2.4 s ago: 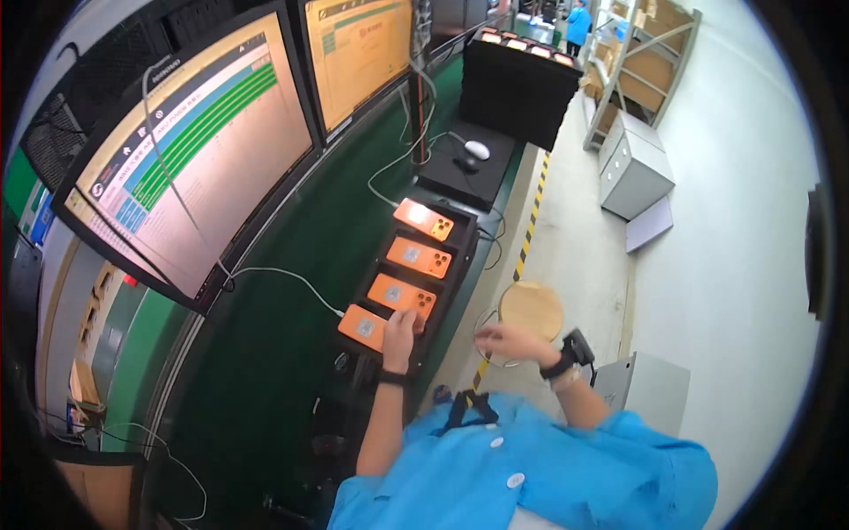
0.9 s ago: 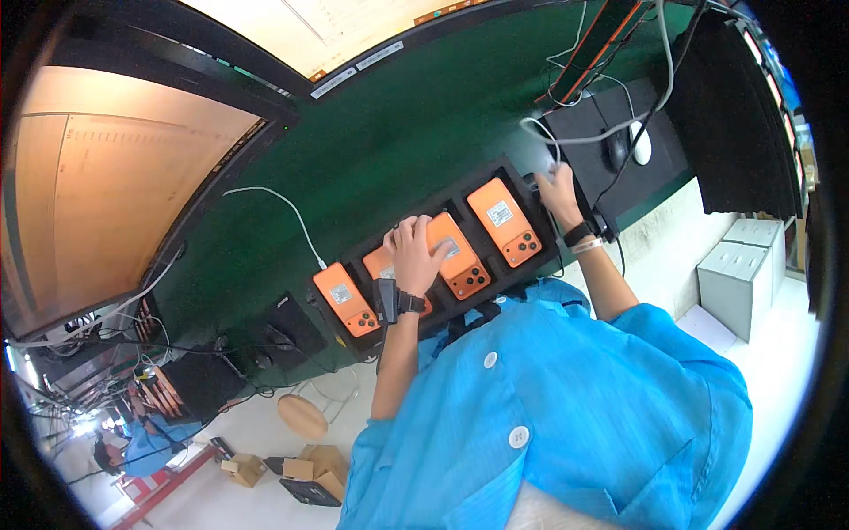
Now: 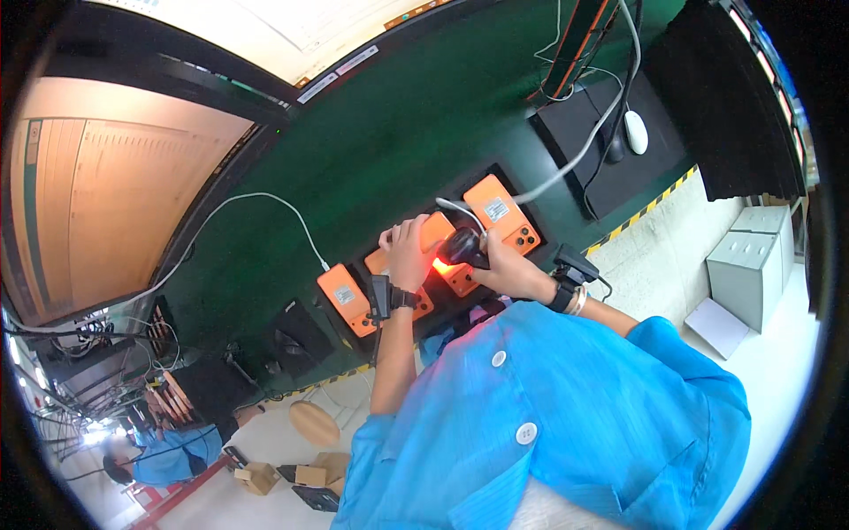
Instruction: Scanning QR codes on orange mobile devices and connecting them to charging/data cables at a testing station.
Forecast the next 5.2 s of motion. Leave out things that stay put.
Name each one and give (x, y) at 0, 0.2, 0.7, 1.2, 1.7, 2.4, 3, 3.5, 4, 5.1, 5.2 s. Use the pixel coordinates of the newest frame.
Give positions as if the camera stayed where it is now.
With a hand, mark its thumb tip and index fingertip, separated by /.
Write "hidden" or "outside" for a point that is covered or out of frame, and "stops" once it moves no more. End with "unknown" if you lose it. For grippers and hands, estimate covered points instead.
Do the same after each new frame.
orange smartphone: (447, 254) (447, 254) (459, 260) (462, 263) (462, 263) (449, 239) (446, 228) stops
black barcode scanner: (463, 248) (467, 239) (531, 171) stops
black barcode scanner: hidden hidden hidden hidden hidden (313, 309) (337, 297) (325, 343) (380, 320) (333, 288) (330, 291)
white charging cable: (564, 172) (573, 168) (598, 115) (586, 238) (570, 210) (459, 144) stops
white charging cable: (272, 196) (272, 196) (272, 196) (272, 196) (272, 196) (272, 196) (290, 215) (287, 203) (269, 262) (267, 247) (266, 245)
left hand: (446, 241)/(427, 218) (445, 241)/(428, 219) (458, 250)/(446, 239) (461, 255)/(453, 246) (463, 255)/(453, 244) (352, 301)/(345, 294) (355, 306)/(346, 300) (352, 347)/(349, 344) (404, 325)/(405, 328) (351, 293)/(344, 292) (346, 294)/(336, 294)
right hand: (474, 272)/(487, 247) (482, 268)/(488, 240) (531, 175)/(546, 168) (456, 237)/(454, 232) (444, 250)/(450, 244) (437, 219)/(440, 184) (338, 271)/(348, 263) (348, 256)/(354, 252) (404, 264)/(400, 244) (405, 260)/(393, 247) (404, 257)/(393, 245)

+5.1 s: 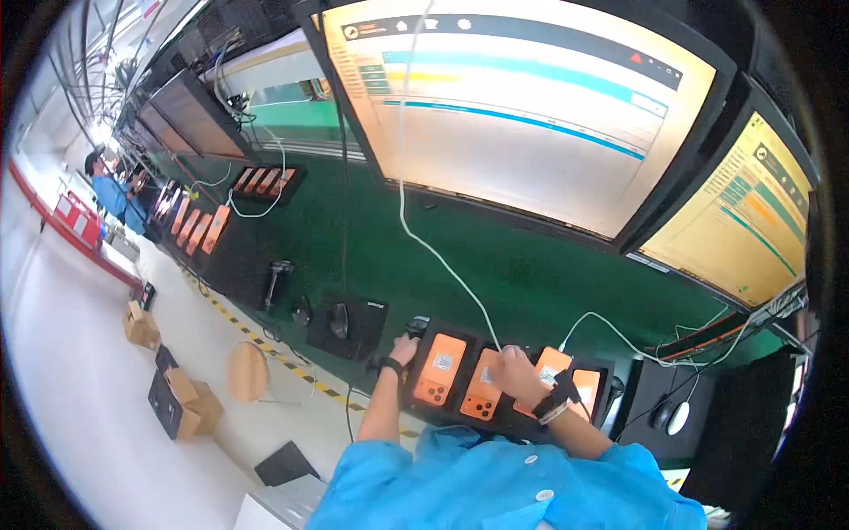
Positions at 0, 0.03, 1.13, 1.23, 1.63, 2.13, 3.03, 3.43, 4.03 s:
white charging cable: (444, 262) (446, 261) (525, 291) (527, 286) (525, 255) (499, 269) (499, 269) (499, 269) hidden
white charging cable: (265, 212) (265, 212) (265, 212) (265, 212) (265, 212) (265, 212) (272, 212) (248, 214) (310, 237)
left hand: (420, 346)/(413, 339) (419, 343)/(410, 334) (491, 396)/(489, 387) (490, 396)/(488, 386) (418, 397)/(419, 394) (301, 413)/(305, 413) (185, 337)/(190, 342) (185, 237)/(189, 239) (211, 233)/(220, 209)
right hand: (498, 369)/(500, 354) (500, 367)/(501, 353) (496, 391)/(493, 384) (496, 392)/(493, 386) (505, 375)/(504, 364) (374, 374)/(378, 373) (245, 200)/(255, 206) (223, 211)/(231, 217) (264, 251)/(270, 250)

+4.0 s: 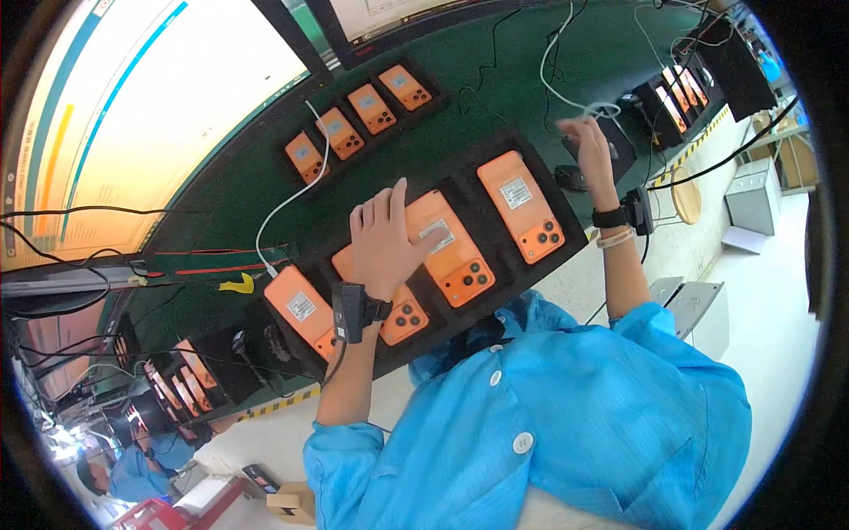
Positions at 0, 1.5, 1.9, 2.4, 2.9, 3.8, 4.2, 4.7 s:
orange smartphone: (450, 249) (450, 249) (450, 249) (450, 249) (450, 249) (462, 242) (477, 258) (481, 264)
black barcode scanner: (570, 179) (473, 242) (474, 245) (472, 251) (582, 149) (577, 172) (573, 193) hidden
white charging cable: (554, 90) (528, 108) (527, 104) (531, 110) (560, 92) (541, 96) (528, 110) (532, 117)
left hand: (440, 231)/(402, 185) (437, 226)/(408, 186) (430, 223)/(407, 184) (437, 226)/(405, 185) (453, 297)/(423, 256) (463, 239)/(447, 218) (476, 264)/(465, 244) (475, 267)/(461, 242)
right hand: (571, 132)/(563, 129) (494, 289)/(512, 260) (495, 287)/(511, 261) (492, 295)/(508, 264) (577, 178)/(594, 166) (517, 161)/(511, 158) (467, 215)/(467, 213) (471, 234)/(469, 224)

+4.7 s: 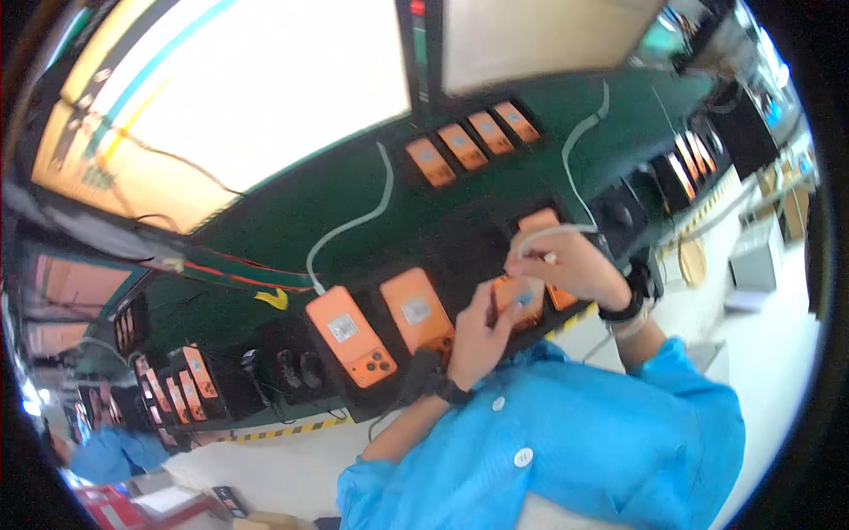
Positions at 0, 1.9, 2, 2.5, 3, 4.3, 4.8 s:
orange smartphone: (519, 302) (490, 275) stops
black barcode scanner: (253, 368) (284, 364) (323, 366) (389, 357) (407, 342) stops
white charging cable: (570, 179) (540, 187) stops
white charging cable: (363, 219) (385, 194) (409, 188) (417, 190) stops
left hand: (513, 305)/(502, 283) (316, 377)/(319, 385) (352, 388)/(354, 391) (409, 379)/(411, 373) (426, 356)/(427, 369) (432, 357)/(431, 369) (433, 357)/(433, 368)
right hand: (519, 271)/(516, 263) (378, 283)/(376, 266) (404, 290)/(406, 257) (421, 304)/(418, 263) stops

